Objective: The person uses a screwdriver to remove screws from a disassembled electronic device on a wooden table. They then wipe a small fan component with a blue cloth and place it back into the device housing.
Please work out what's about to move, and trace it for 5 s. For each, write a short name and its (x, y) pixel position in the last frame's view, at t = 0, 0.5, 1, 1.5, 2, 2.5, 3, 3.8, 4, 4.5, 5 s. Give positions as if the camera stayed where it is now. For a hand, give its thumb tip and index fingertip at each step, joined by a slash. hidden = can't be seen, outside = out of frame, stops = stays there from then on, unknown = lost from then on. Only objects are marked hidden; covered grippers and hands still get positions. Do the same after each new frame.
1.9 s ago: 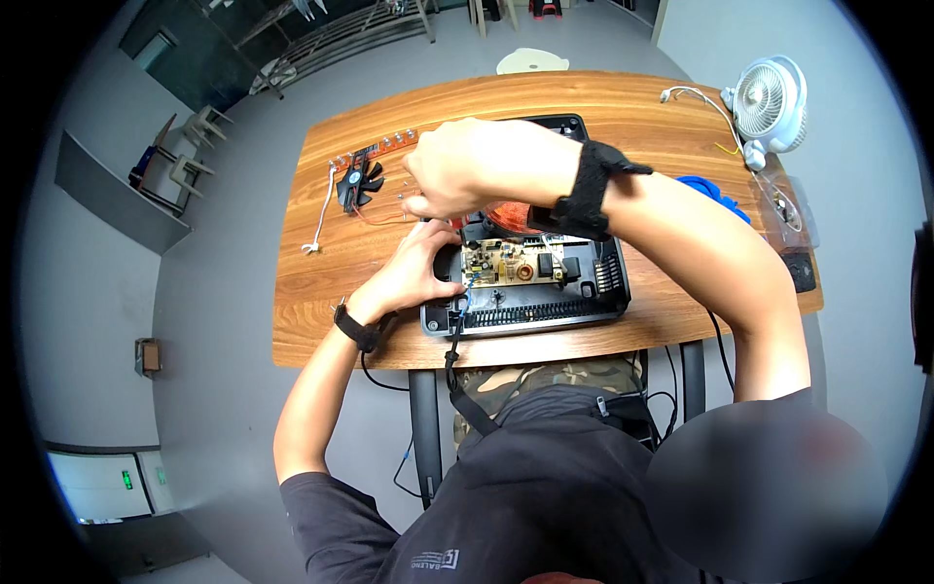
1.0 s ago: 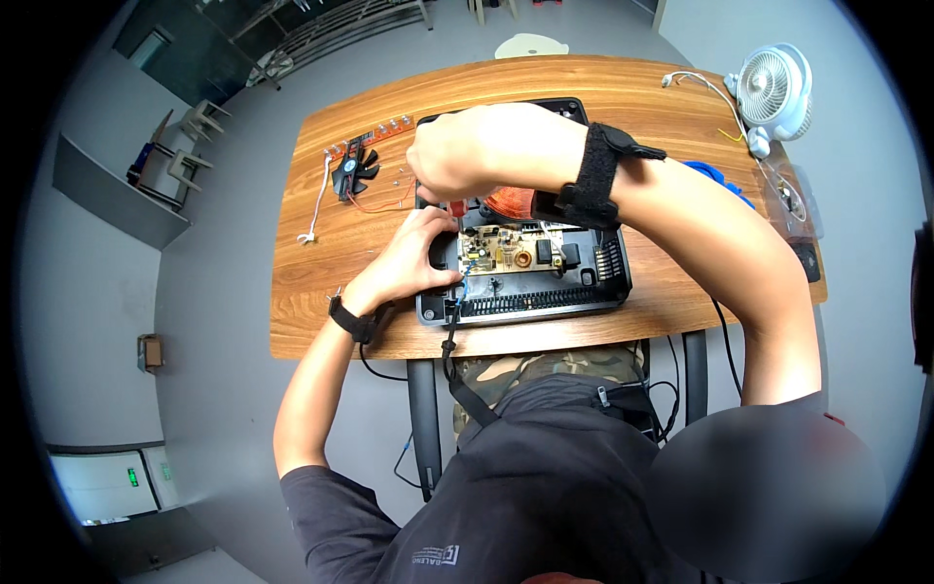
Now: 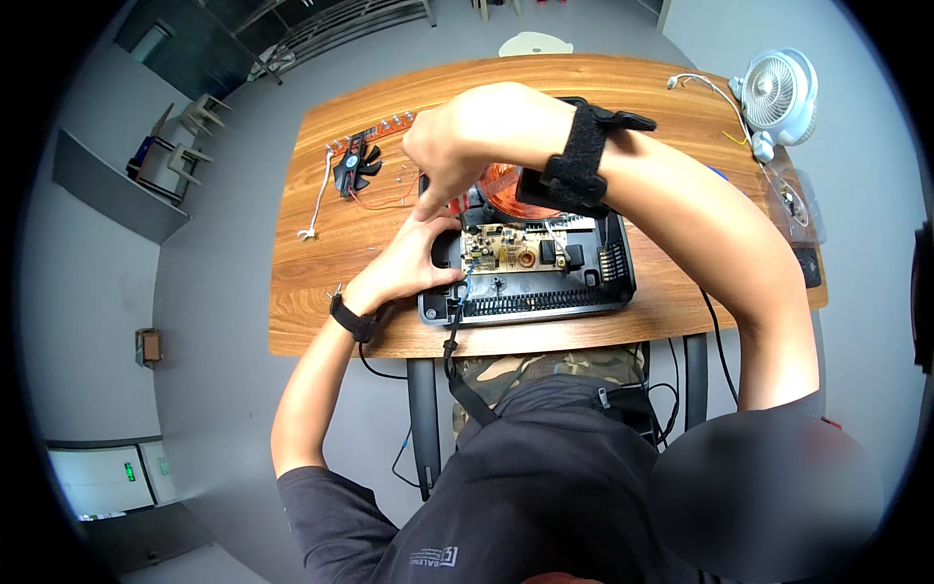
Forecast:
right hand: (449, 200)/(445, 177) (402, 190)/(447, 169) (433, 178)/(450, 169) (420, 209)/(446, 179) (425, 204)/(459, 176) (436, 200)/(420, 165) (432, 192)/(462, 168) (443, 198)/(442, 172) (435, 199)/(450, 174) (457, 208)/(464, 186) (458, 205)/(455, 196)

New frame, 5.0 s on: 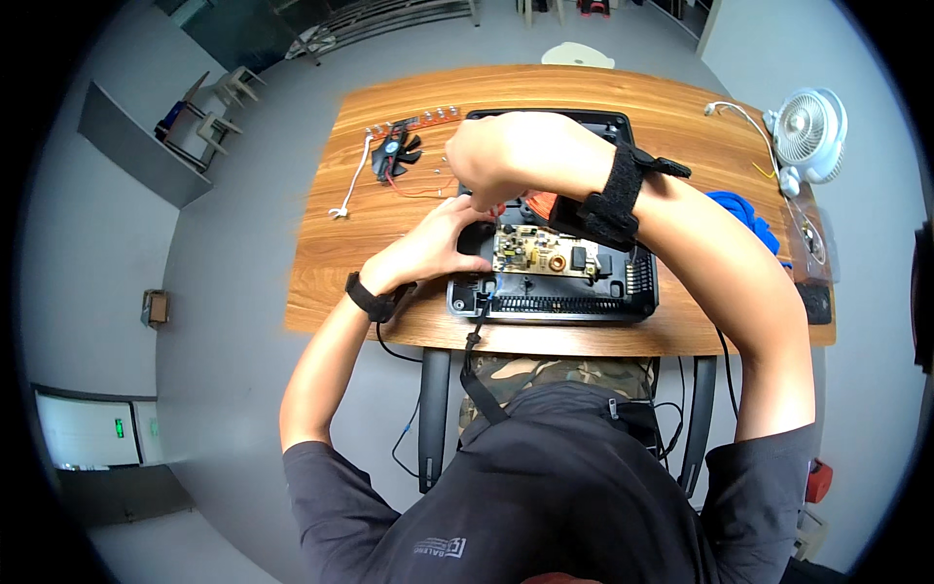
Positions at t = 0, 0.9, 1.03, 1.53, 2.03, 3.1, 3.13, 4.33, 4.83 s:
red and black screwdriver: (498, 209) (497, 206) (497, 208) (496, 209) (481, 182) (494, 174) (494, 174) (510, 192) (493, 220)
left hand: (487, 268)/(491, 221) (401, 236)/(397, 232) (400, 235)/(396, 232) (419, 228)/(418, 225) (463, 237)/(454, 242) (472, 237)/(457, 233) (472, 237)/(457, 232) (477, 260)/(481, 214) (491, 277)/(495, 230)
right hand: (500, 201)/(496, 192) (489, 196)/(499, 192) (491, 199)/(498, 190) (483, 200)/(496, 181) (485, 187)/(493, 153) (495, 183)/(519, 152) (496, 182)/(520, 151) (513, 201)/(513, 166) (499, 228)/(496, 193)

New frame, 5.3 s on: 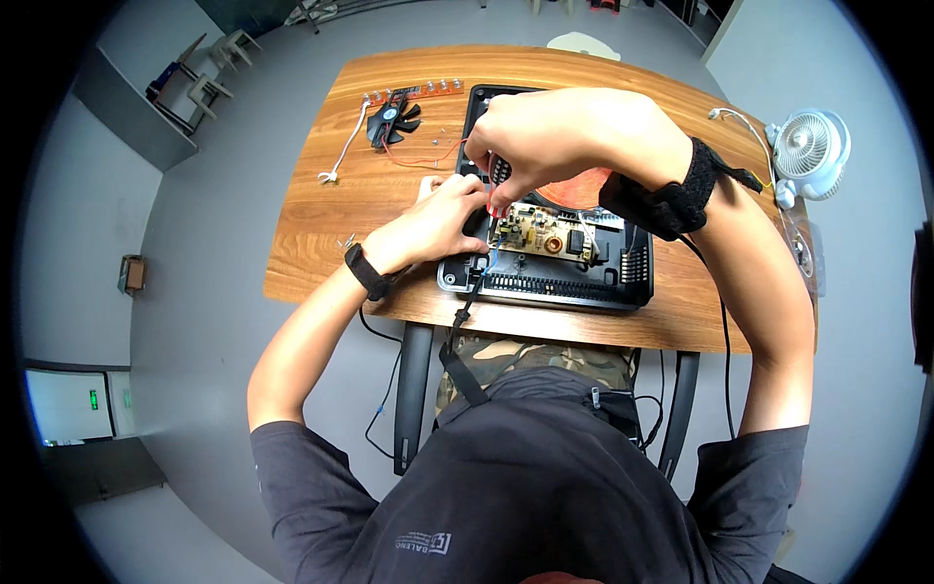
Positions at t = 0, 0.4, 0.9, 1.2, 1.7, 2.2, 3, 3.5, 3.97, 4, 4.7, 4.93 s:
red and black screwdriver: (496, 196) (491, 202) (489, 208) (488, 205) (489, 207) (492, 218) (493, 212) (489, 212) (496, 209) (497, 208) (492, 221) (490, 211)
right hand: (501, 193)/(501, 160) (499, 197)/(505, 167) (484, 203)/(504, 168) (484, 190)/(489, 155) (493, 185)/(498, 163) (493, 189)/(488, 159) (481, 190)/(497, 161) (482, 198)/(498, 169) (481, 191)/(513, 167) (481, 189)/(512, 164) (486, 206)/(497, 177) (494, 216)/(494, 181)

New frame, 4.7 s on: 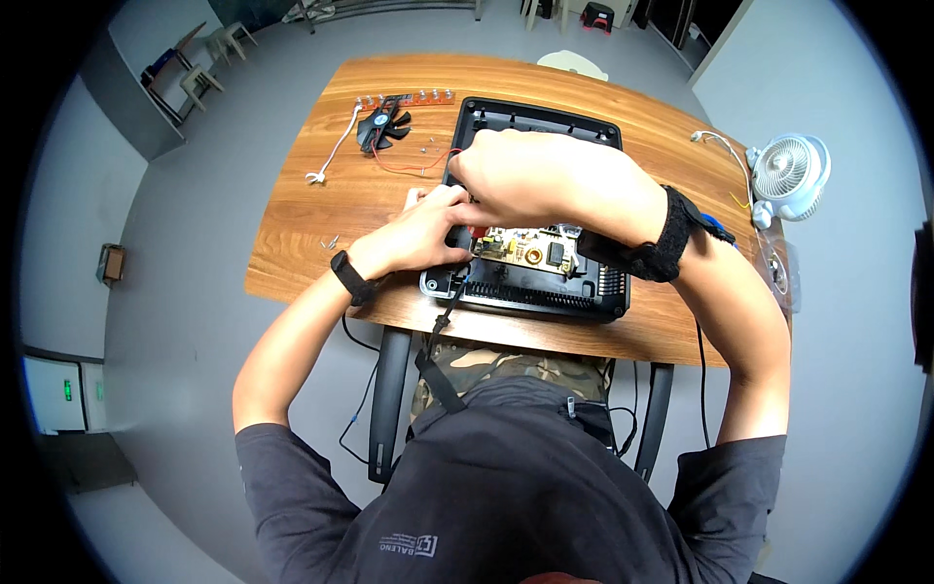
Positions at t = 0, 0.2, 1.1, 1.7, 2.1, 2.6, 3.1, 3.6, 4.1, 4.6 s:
red and black screwdriver: (479, 229) (477, 220) (460, 229) (464, 229) (461, 229) (463, 218) (466, 225) (493, 173) (685, 147) (681, 189)
right hand: (475, 214)/(486, 187) (481, 224)/(483, 191) (466, 217)/(503, 197) (473, 220)/(509, 198) (497, 225)/(491, 202) (489, 220)/(491, 193) (478, 234)/(492, 202) (485, 195)/(497, 162) (675, 154)/(687, 151) (672, 199)/(685, 198)

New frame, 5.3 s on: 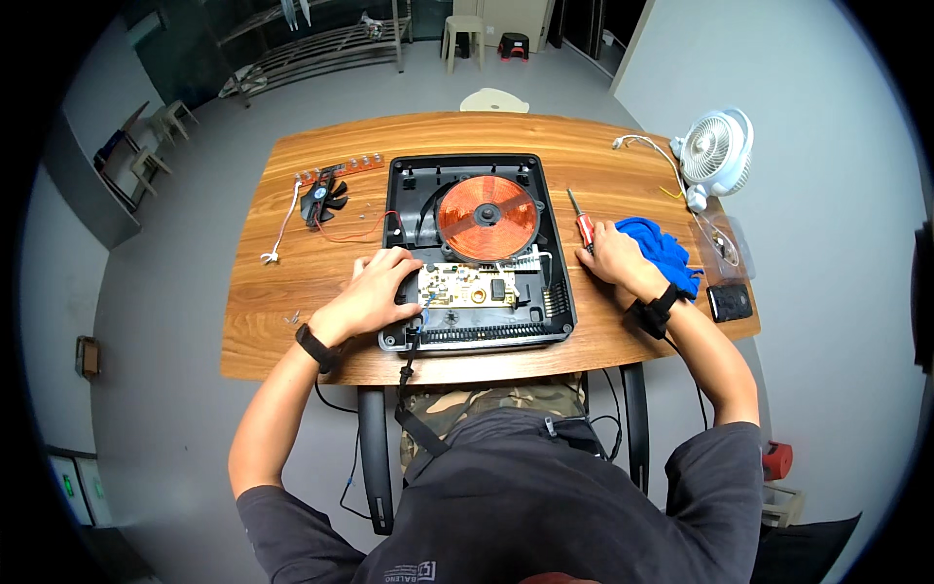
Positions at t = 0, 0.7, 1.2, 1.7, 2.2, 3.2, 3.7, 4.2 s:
red and black screwdriver: (584, 226) (593, 222) (605, 217) stops
round copper induction coil: (487, 216) (487, 208) (492, 204) (501, 197) (503, 198) (513, 220) stops
left hand: (415, 312)/(420, 266) (429, 290)/(429, 260) (443, 284)/(447, 259) (428, 267)/(450, 238) (436, 241)/(432, 229) (419, 278)/(415, 271) stops
right hand: (578, 251)/(599, 233) (475, 220)/(489, 178) (470, 223)/(479, 177) (474, 250)/(448, 190) (474, 249)/(448, 194) (459, 267)/(441, 243) (455, 266)/(451, 255) (454, 266)/(450, 256)

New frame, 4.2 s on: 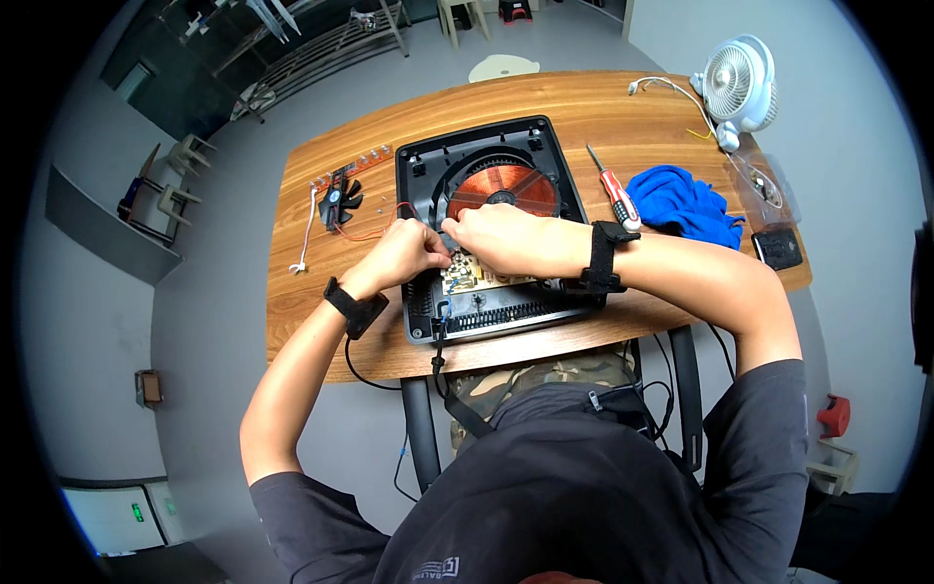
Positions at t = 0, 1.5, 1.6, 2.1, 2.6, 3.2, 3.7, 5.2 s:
round copper induction coil: (502, 200) (503, 202) (504, 202) (494, 209) (501, 208) (492, 221) (495, 232) (489, 244)
left hand: (446, 264)/(443, 258) (443, 262)/(433, 256) (444, 262)/(435, 256) (447, 232)/(437, 236) (461, 231)/(445, 206) (455, 247)/(438, 225) (463, 267)/(441, 260) (455, 279)/(434, 272)
right hand: (473, 247)/(468, 237) (482, 254)/(467, 242) (482, 255)/(465, 241) (495, 224)/(484, 199) (528, 192)/(526, 161) (521, 202)/(514, 168) (523, 210)/(515, 176) (546, 207)/(530, 194)

